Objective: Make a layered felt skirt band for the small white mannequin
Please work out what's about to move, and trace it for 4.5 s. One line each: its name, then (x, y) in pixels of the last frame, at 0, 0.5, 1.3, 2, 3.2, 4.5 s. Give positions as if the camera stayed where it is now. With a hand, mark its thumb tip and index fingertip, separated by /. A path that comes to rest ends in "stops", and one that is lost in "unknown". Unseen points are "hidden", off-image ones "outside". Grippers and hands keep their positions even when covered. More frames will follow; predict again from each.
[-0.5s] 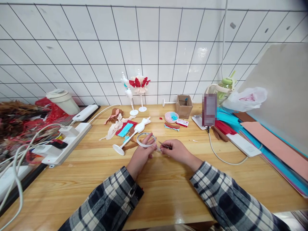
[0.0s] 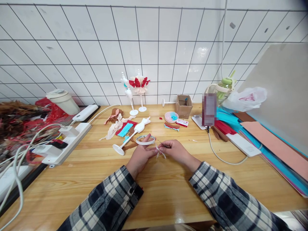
small dark scissors: (166, 147) (166, 145) (170, 140) hidden (160, 143) (166, 145)
short white tape strip: (160, 152) (160, 152) (157, 150) (156, 147) (156, 146) (159, 152)
left hand: (160, 151)/(151, 134) (159, 149)/(150, 134) (156, 148)/(148, 133) (156, 146)/(145, 131) (158, 147)/(148, 131) (161, 153)/(151, 133)
right hand: (159, 149)/(158, 152) (158, 148)/(158, 148) (161, 145)/(159, 138) (159, 146)/(161, 157) (157, 146)/(156, 154) (160, 148)/(158, 147)

